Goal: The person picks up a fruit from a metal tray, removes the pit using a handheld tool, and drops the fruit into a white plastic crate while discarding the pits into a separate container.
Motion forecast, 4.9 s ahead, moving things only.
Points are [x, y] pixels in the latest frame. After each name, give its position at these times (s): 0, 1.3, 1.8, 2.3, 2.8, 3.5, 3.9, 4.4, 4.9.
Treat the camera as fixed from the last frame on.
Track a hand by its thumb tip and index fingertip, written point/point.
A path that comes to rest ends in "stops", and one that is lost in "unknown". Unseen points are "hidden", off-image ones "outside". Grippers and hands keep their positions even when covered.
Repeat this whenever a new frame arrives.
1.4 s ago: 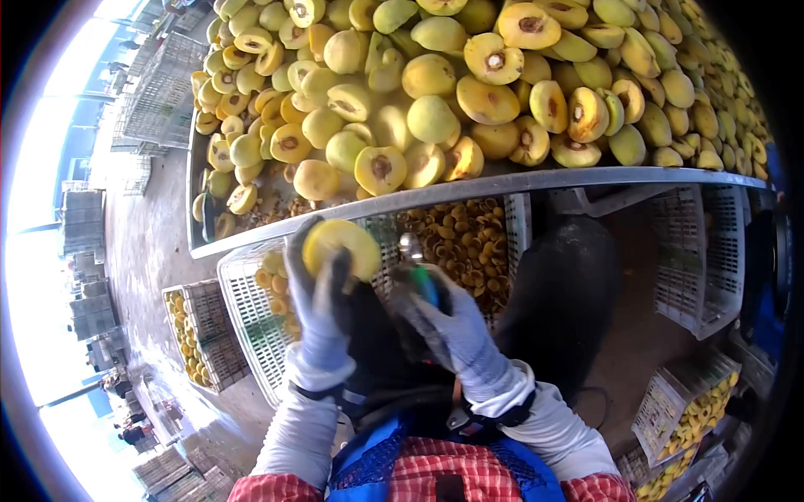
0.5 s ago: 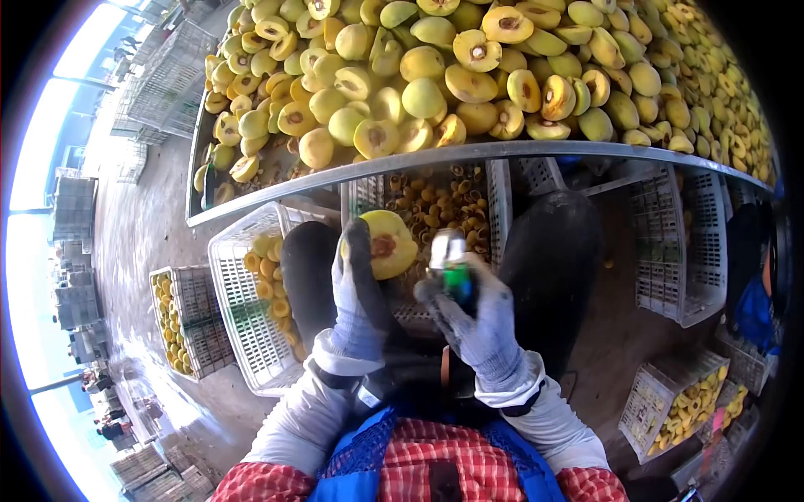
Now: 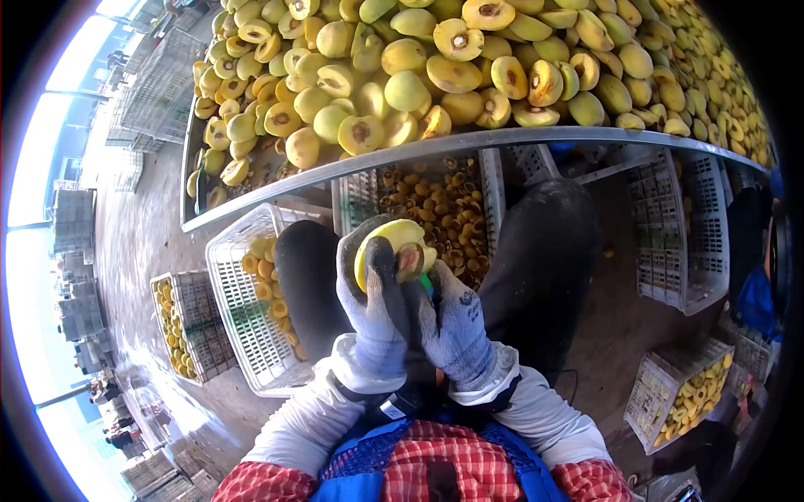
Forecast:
pitting tool with green and blue handle: [425, 279] [402, 257] [408, 238] [396, 285] [426, 262] [428, 297] [384, 318] hidden hidden
orange-yellow peach half: [303, 147] [299, 136] [382, 217] [394, 243] [393, 240] [410, 251] [379, 274] hidden hidden
left hand: [378, 243]/[380, 223] [319, 149]/[297, 127] [377, 206]/[377, 188] [393, 240]/[391, 228] [381, 224]/[394, 215] [409, 249]/[412, 234] [372, 264]/[393, 259] [287, 208]/[251, 195] [372, 133]/[347, 109]
right hand: [406, 290]/[416, 269] [398, 261]/[379, 266] [398, 250]/[404, 237] [397, 287]/[407, 269] [413, 273]/[424, 259] [438, 277]/[430, 321] [391, 310]/[393, 341] [412, 273]/[387, 295] [450, 233]/[420, 246]

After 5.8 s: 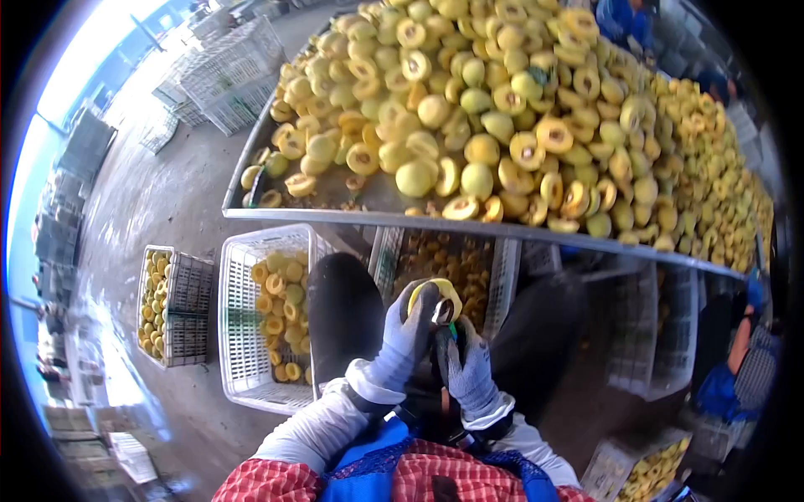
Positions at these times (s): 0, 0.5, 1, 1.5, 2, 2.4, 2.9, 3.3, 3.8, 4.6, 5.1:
pitting tool with green and blue handle: [451, 329] [465, 328] [454, 357] [446, 343] [438, 314] [469, 289] [450, 324] [465, 334] [457, 327] [459, 286] [478, 286]
yellow peach half: [435, 301] [446, 305] [451, 313] [447, 319] hidden hidden hidden hidden hidden hidden hidden
pale green peach half: [416, 177] [416, 177] [416, 177] [416, 177] [416, 177] [450, 255] [442, 293] [454, 307] [394, 313] hidden hidden
golden peach half: [363, 158] [363, 158] [363, 158] [363, 158] [363, 158] [363, 158] [363, 158] [363, 158] [363, 158] [388, 202] [432, 291]
left hand: [428, 290]/[435, 283] [450, 292]/[451, 287] [460, 305]/[458, 303] [428, 300]/[444, 307] [421, 197]/[391, 173] [447, 240]/[450, 234] [451, 284]/[449, 276] [458, 293]/[464, 296] [370, 296]/[382, 298] [399, 201]/[388, 185] [437, 274]/[437, 273]
right hand: [443, 333]/[450, 324] [457, 334]/[462, 326] [453, 350]/[439, 356] [456, 335]/[447, 362] [446, 313]/[429, 332] [458, 297]/[459, 286] [437, 337]/[437, 323] [473, 327]/[464, 351] [466, 320]/[455, 348] [452, 290]/[441, 293] [456, 294]/[462, 287]

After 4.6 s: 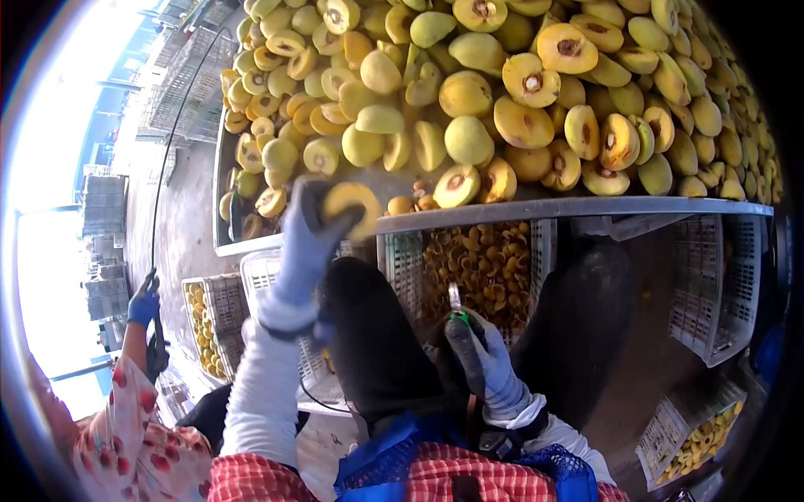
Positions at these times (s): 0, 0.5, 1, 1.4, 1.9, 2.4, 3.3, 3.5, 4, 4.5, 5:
pitting tool with green and blue handle: [459, 315] [479, 322] [444, 367] [451, 363] [450, 393] [433, 359] [471, 316] [467, 336] [451, 360] [462, 368] [446, 382]
golden peach half: [352, 210] [424, 326] [417, 332] [434, 343] [449, 349] hidden hidden hidden hidden hidden hidden
yellow-green peach half: [279, 154] [279, 154] [279, 154] [279, 154] [279, 154] [279, 154] [427, 307] [440, 316] [431, 322] [446, 336] [429, 329]
left hand: [358, 212]/[340, 193] [416, 319]/[425, 304] [403, 340]/[401, 319] [425, 345]/[424, 325] [421, 341]/[449, 329] [277, 223]/[259, 205] [422, 314]/[423, 291] [440, 330]/[435, 302] [401, 335]/[408, 308] [438, 345]/[441, 315] [416, 322]/[442, 322]
right hand: [447, 326]/[436, 326] [448, 339]/[457, 326] [435, 380]/[444, 368] [448, 377]/[440, 363] [464, 377]/[452, 419] [443, 345]/[428, 380] [449, 325]/[461, 315] [449, 345]/[462, 334] [441, 371]/[448, 353] [450, 382]/[453, 358] [461, 360]/[446, 403]

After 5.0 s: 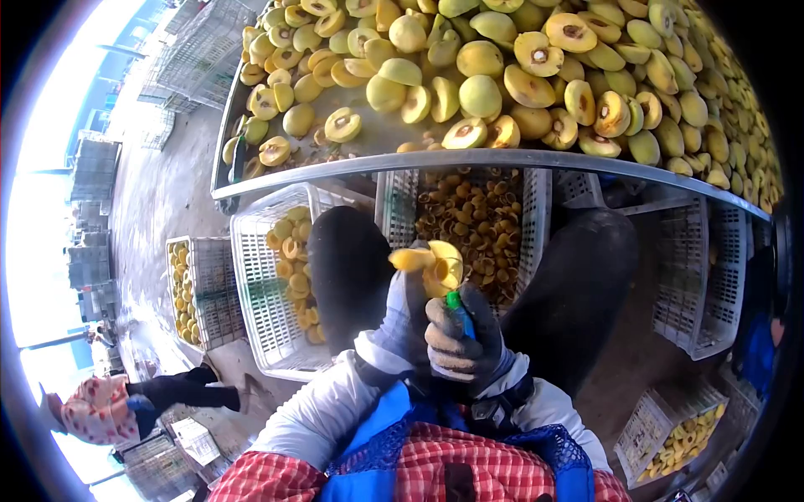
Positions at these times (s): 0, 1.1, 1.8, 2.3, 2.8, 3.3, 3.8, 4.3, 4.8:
pitting tool with green and blue handle: [454, 302] [462, 252] [464, 302] [440, 281] [446, 245] [484, 230] [491, 246] [456, 290] [469, 286]
small pale peach half: [342, 124] [449, 219] [464, 265] hidden hidden hidden hidden hidden hidden
orange-yellow peach half: [299, 119] [299, 119] [299, 119] [299, 119] [396, 136] [402, 119] [446, 243] [450, 262] [280, 231]
left hand: [420, 250]/[445, 255] [434, 196]/[443, 187] [444, 241]/[464, 241] [297, 139]/[288, 112] [355, 148]/[345, 115] [417, 138]/[404, 109] [444, 240]/[440, 207] [440, 262]/[443, 225] [290, 236]/[277, 231]
right hand: [469, 281]/[454, 324] [449, 260]/[453, 245] [480, 287]/[468, 329] [449, 270]/[433, 307] [446, 246]/[428, 270] [486, 233]/[458, 252] [468, 254]/[468, 232] [456, 309]/[444, 314] [481, 272]/[453, 301]

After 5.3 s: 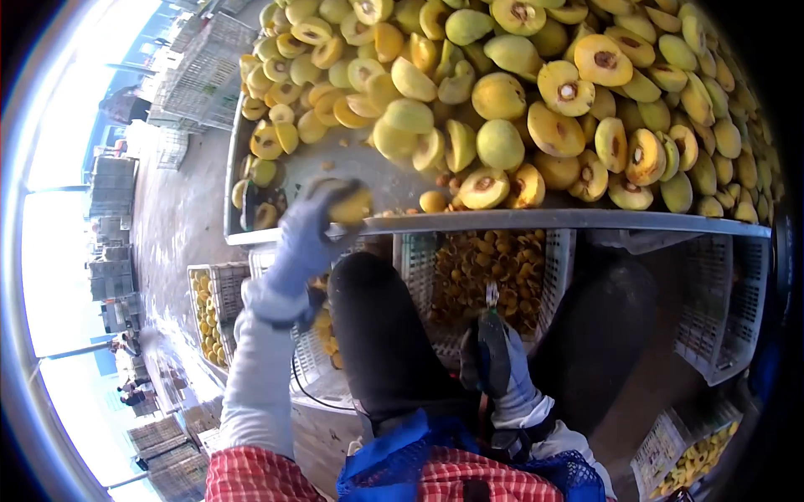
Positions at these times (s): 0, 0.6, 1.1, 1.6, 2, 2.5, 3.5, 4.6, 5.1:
pitting tool with green and blue handle: [491, 307] [479, 359] [489, 374] [493, 368] [493, 364] [464, 431] hidden hidden hidden
yellow peach half with pit: [350, 206] [448, 335] [471, 353] [477, 350] [490, 355] [313, 296] hidden hidden hidden
left hand: [360, 233]/[353, 194] [437, 330]/[450, 311] [465, 348]/[470, 325] [472, 344]/[479, 324] [494, 344]/[500, 332] [322, 289]/[300, 271] [480, 56]/[460, 27] [521, 322]/[528, 293] [479, 315]/[487, 292]
right hand: [487, 318]/[465, 326] [469, 369]/[480, 357] [478, 390]/[483, 363] [484, 387]/[488, 354] [486, 389]/[474, 392] [458, 447]/[482, 433] [444, 485]/[462, 453] [523, 389]/[520, 380] [416, 454]/[419, 429]

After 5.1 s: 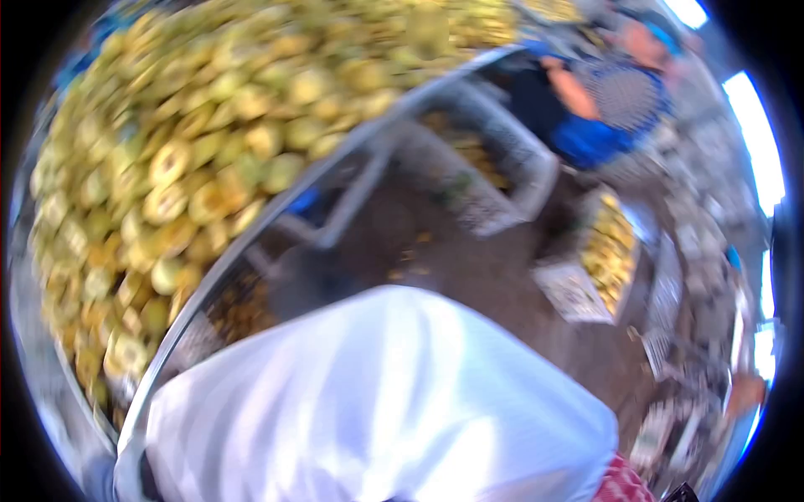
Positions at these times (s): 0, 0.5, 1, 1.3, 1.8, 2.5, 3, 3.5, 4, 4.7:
pitting tool with green and blue handle: hidden [222, 395] [237, 407] [242, 429] [234, 429] [213, 383] [229, 401] [239, 402] [250, 397] [235, 425]
yellow-green peach half: hidden [195, 393] [207, 398] [225, 401] hidden hidden hidden hidden hidden hidden
pale yellow peach half: hidden [126, 357] [126, 357] [126, 357] [126, 357] [175, 371] [202, 389] [205, 396] [227, 389] hidden
left hand: [189, 378]/[197, 362] [174, 392]/[187, 371] [188, 391]/[204, 377] [199, 400]/[224, 388] [139, 411]/[120, 407] [170, 370]/[152, 354] [181, 394]/[183, 375] [192, 404]/[188, 382] [209, 385]/[216, 371] [133, 416]/[125, 415]
right hand: [135, 440]/[131, 428] [221, 411]/[220, 398] [238, 428]/[232, 415] [241, 412]/[256, 446] [231, 415]/[242, 447] [210, 395]/[214, 390] [227, 413]/[222, 394] [237, 414]/[229, 395] [258, 413]/[253, 411] [232, 410]/[244, 440]

